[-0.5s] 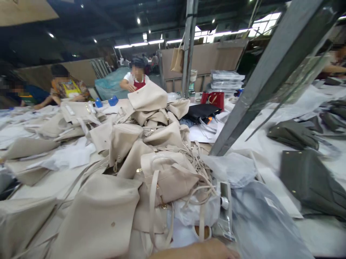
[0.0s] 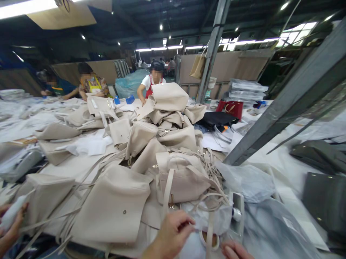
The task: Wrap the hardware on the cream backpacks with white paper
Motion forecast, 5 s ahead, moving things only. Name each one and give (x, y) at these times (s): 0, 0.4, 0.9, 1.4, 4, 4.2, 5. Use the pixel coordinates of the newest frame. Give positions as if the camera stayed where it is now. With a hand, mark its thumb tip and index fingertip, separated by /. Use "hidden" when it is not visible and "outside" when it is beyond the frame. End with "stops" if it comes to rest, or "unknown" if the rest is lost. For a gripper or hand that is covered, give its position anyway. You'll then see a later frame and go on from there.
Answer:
cream backpack with hanging tag: (181, 178) (178, 178) (180, 177) (181, 189) (185, 191) (178, 186) (172, 191)
left hand: (191, 227)/(195, 228) (159, 216)/(162, 219) (148, 184)/(150, 182) (164, 181)/(164, 174) (179, 160)/(187, 157) (175, 162)/(189, 163) (172, 165)/(178, 170)

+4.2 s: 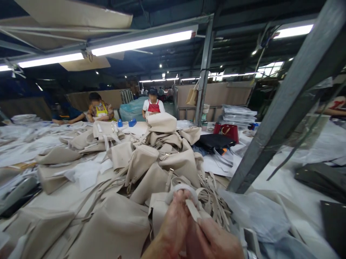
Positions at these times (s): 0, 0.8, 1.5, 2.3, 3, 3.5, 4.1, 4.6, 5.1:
cream backpack with hanging tag: (181, 219) (170, 223) (169, 228) (174, 228) (174, 226) (175, 223) stops
left hand: (176, 190)/(191, 192) (174, 194)/(180, 200) (182, 238)/(178, 236) outside (178, 254)/outside outside outside (173, 249)/(178, 258) (182, 256)/outside
right hand: (195, 229)/(194, 233) (178, 217)/(174, 217) outside (180, 254)/(181, 239) outside/(177, 241) outside/(183, 256) outside/(178, 238) outside/(180, 245) outside

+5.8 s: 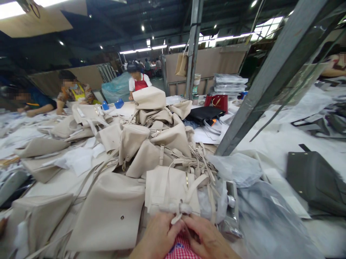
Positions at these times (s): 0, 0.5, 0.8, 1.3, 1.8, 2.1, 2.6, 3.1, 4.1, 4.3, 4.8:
cream backpack with hanging tag: (172, 192) (176, 194) (173, 200) (169, 192) (168, 187) (171, 167) (172, 183) (170, 187) (159, 188) (160, 189) (165, 197)
white wrapping paper sheet: hidden hidden hidden (184, 231) (190, 229) (190, 229) (190, 229) (189, 230) (169, 222) (164, 216) (171, 213)
left hand: (180, 218)/(180, 232) (184, 196)/(181, 207) (174, 181)/(175, 187) (159, 163)/(163, 155) (171, 155)/(173, 151) (159, 140)/(160, 133) (169, 156)/(172, 154) (168, 158)/(171, 155) (164, 186)/(168, 190) (165, 189)/(170, 191) (165, 193)/(160, 196)

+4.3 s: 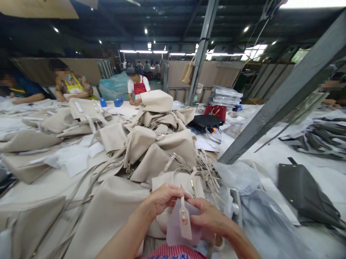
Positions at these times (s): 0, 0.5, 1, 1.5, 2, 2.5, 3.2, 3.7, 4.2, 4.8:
cream backpack with hanging tag: (177, 196) (181, 204) (183, 202) (181, 200) (180, 200) (180, 201) (184, 200) (182, 198) stops
white wrapping paper sheet: (181, 224) (185, 220) (185, 218) (180, 223) (181, 225) (180, 224) (194, 228) (209, 216) (206, 213) (204, 214)
left hand: (186, 196)/(188, 198) (182, 199)/(177, 203) (178, 197)/(174, 199) (179, 219)/(178, 213) (178, 221)/(173, 216) (170, 228)/(178, 225) (195, 208)/(187, 217) (205, 200)/(201, 206) (197, 198)/(198, 204) (211, 214)/(204, 211)
right hand: (184, 221)/(186, 221) (182, 214)/(179, 214) (180, 207)/(179, 203) (178, 201)/(179, 199) (179, 199)/(179, 199) (177, 196)/(178, 199) (191, 195)/(188, 198) (202, 231)/(210, 215) (214, 232)/(213, 235) (217, 225)/(216, 235)

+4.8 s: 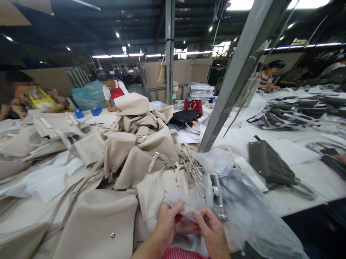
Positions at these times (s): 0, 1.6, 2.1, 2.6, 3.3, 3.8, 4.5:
cream backpack with hanging tag: (163, 194) (159, 203) (162, 207) (165, 205) (166, 204) (168, 198) (172, 201)
white wrapping paper sheet: (185, 205) (154, 232) (161, 233) (159, 233) (166, 235) (168, 233) (172, 237)
left hand: (186, 203)/(183, 203) (158, 226)/(161, 235) (159, 244)/(158, 235) (166, 232)/(164, 234) (167, 228)/(166, 240) (172, 226)/(170, 236) (175, 222)/(174, 233)
right hand: (195, 212)/(197, 221) (160, 227)/(162, 235) (158, 220)/(165, 228) (163, 224)/(161, 217) (169, 227)/(171, 230) (169, 223)/(171, 229) (220, 202)/(225, 214)

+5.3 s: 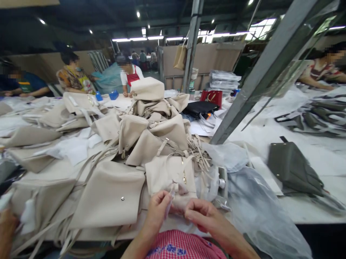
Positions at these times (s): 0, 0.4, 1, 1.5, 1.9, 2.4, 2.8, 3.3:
white wrapping paper sheet: (169, 200) (170, 205) (168, 208) (164, 214) (163, 224) (162, 225) (162, 235) (163, 233)
left hand: (174, 193)/(172, 204) (171, 201)/(171, 210) (166, 199)/(165, 206) (166, 207)/(159, 205) (166, 212)/(161, 208) (166, 213)/(161, 209) (171, 218)/(170, 213) (171, 211)/(168, 208)
right hand: (187, 212)/(194, 220) (170, 201)/(179, 208) (167, 202)/(170, 206) (165, 209)/(166, 199) (174, 196)/(170, 198) (167, 208)/(167, 199) (170, 208)/(167, 193) (172, 207)/(169, 194)

